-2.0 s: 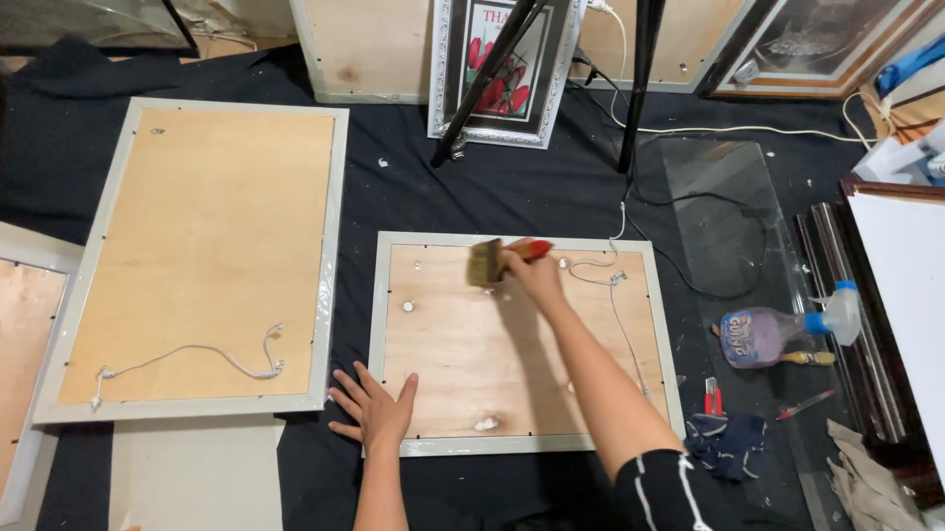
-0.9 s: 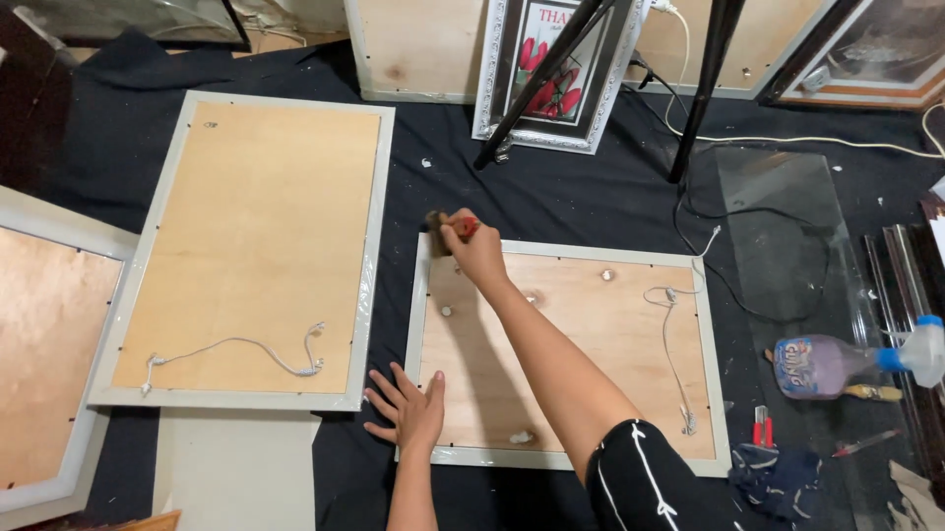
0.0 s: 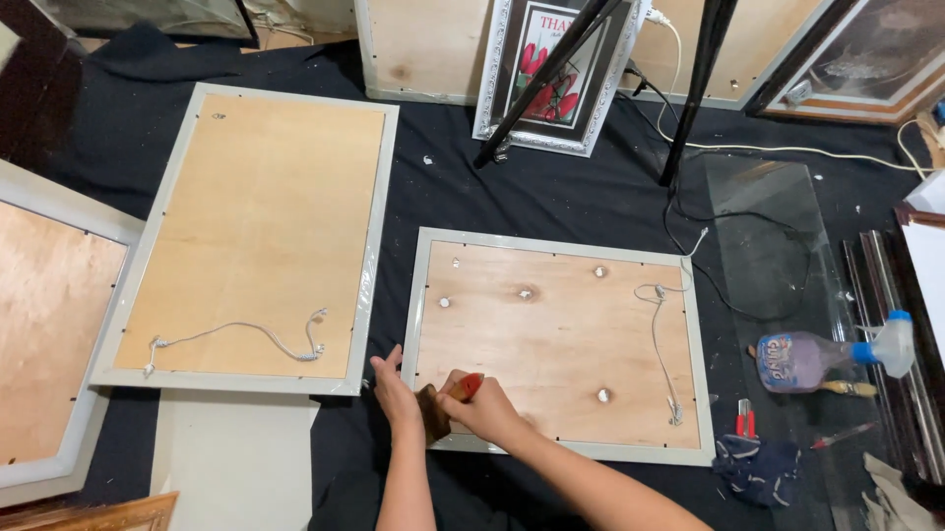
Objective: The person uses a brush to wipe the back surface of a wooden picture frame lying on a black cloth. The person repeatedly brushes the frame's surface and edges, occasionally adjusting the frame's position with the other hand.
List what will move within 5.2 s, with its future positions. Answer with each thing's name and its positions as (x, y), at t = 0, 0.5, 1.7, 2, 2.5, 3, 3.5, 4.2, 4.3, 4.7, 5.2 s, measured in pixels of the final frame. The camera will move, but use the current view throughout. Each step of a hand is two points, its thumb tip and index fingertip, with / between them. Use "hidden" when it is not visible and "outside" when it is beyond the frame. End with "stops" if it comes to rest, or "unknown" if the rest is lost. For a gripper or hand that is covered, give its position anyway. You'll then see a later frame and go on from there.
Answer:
red-handled paintbrush: (446, 403) (548, 413) (747, 422) (734, 406) (709, 262) (726, 396) (731, 332) (718, 291) (725, 261) (708, 259) (609, 258)
left hand: (370, 360)/(397, 346) (375, 367)/(397, 354) (542, 433)/(521, 381) (552, 438)/(526, 378) (554, 437)/(527, 377) (554, 438)/(527, 378) (554, 440)/(527, 378) (553, 437)/(527, 377) (553, 437)/(527, 378) (553, 436)/(526, 378) (541, 435)/(526, 382)
right hand: (441, 386)/(446, 394) (545, 405)/(549, 403) (741, 413)/(751, 423) (738, 401)/(734, 406) (708, 256)/(709, 256) (729, 398)/(730, 402) (735, 331)/(734, 331) (718, 287)/(716, 291) (730, 258)/(729, 257) (710, 249)/(709, 254) (604, 251)/(609, 257)

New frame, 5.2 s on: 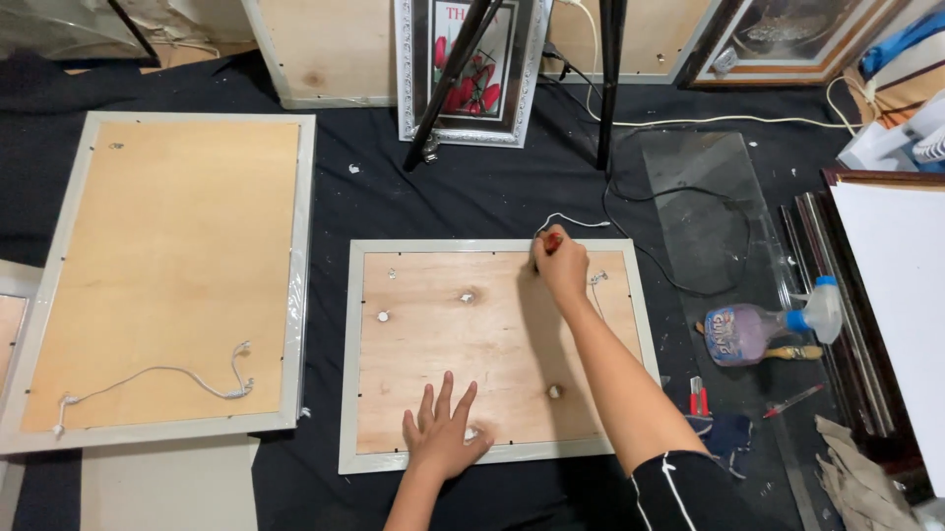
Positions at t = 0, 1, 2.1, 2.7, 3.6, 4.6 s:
red-handled paintbrush: (546, 248) (561, 251) (457, 332) (627, 352) (419, 383) (412, 442)
left hand: (489, 437)/(472, 384) (352, 416)/(339, 409) (353, 412)/(342, 406) (335, 414)/(335, 395) (324, 413)/(324, 408) (330, 413)/(331, 407)
right hand: (541, 241)/(546, 247) (565, 243)/(567, 245) (459, 328)/(460, 327) (620, 358)/(621, 359) (410, 386)/(415, 381) (412, 452)/(409, 439)

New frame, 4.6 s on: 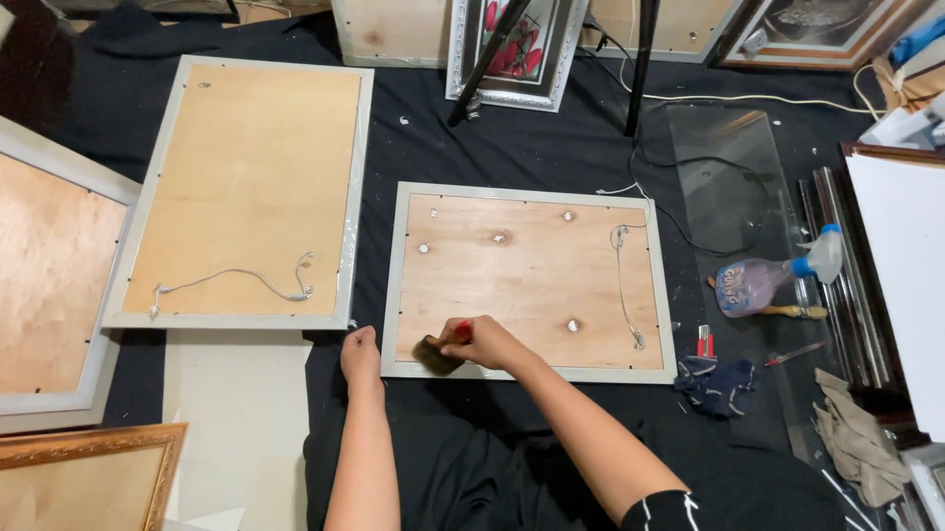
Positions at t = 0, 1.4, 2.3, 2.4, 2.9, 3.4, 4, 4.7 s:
red-handled paintbrush: (444, 347) (440, 353) (430, 167) (432, 184) (476, 316) (523, 228) (574, 220) (621, 334)
left hand: (370, 329)/(369, 326) (374, 324)/(374, 323) (400, 306)/(385, 304) (399, 303)/(386, 298) (423, 303)/(413, 284) (446, 324)/(419, 288) (519, 325)/(490, 280) (516, 332)/(487, 284)
right hand: (444, 354)/(442, 345) (436, 366)/(446, 363) (430, 172)/(427, 168) (441, 195)/(421, 182) (475, 314)/(474, 315) (534, 245)/(516, 230) (572, 223)/(571, 219) (624, 341)/(619, 340)

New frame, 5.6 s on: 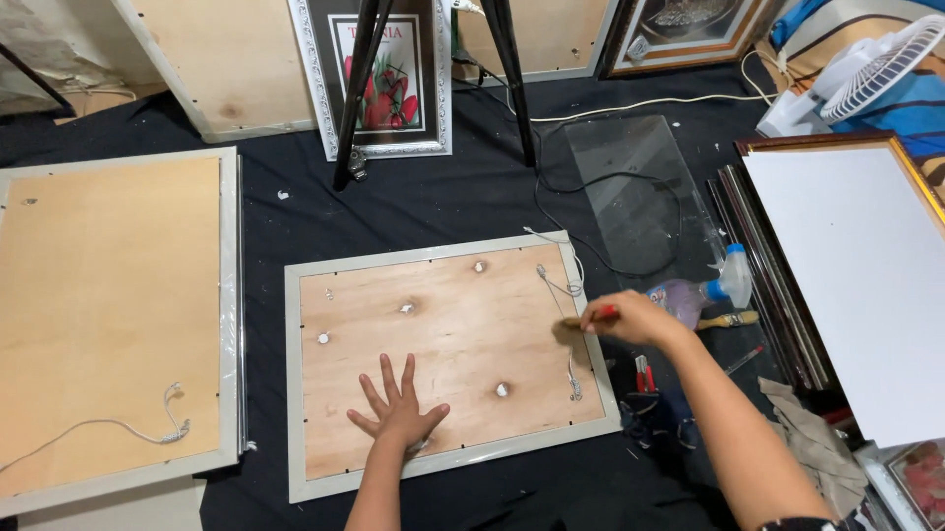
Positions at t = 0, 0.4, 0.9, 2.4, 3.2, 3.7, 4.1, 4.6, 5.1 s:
red-handled paintbrush: (583, 322) (575, 276) (622, 376) (543, 345) (329, 372) (480, 292) (552, 273) (517, 249) (458, 246)
left hand: (446, 409)/(409, 357) (447, 410)/(409, 358) (444, 405)/(409, 356) (289, 415)/(281, 416) (284, 411)/(290, 399) (317, 407)/(280, 395) (322, 405)/(279, 394) (323, 404)/(280, 393) (329, 403)/(282, 393)
right hand: (591, 331)/(584, 329) (574, 286)/(569, 281) (617, 388)/(614, 380) (535, 347)/(550, 338) (332, 383)/(331, 372) (480, 291)/(480, 285) (544, 279)/(554, 284) (513, 247)/(514, 249) (455, 247)/(456, 244)

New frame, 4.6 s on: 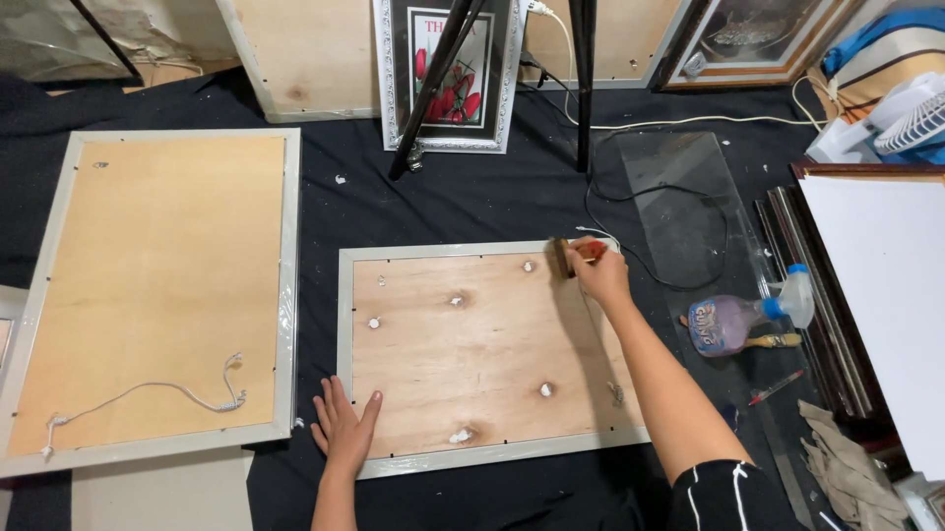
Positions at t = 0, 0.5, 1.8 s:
red-handled paintbrush: (574, 255) (514, 247) (495, 345)
left hand: (377, 392)/(331, 378) (383, 392)/(333, 378) (357, 389)/(337, 387)
right hand: (571, 253)/(570, 255) (512, 248)/(512, 245) (486, 361)/(486, 347)

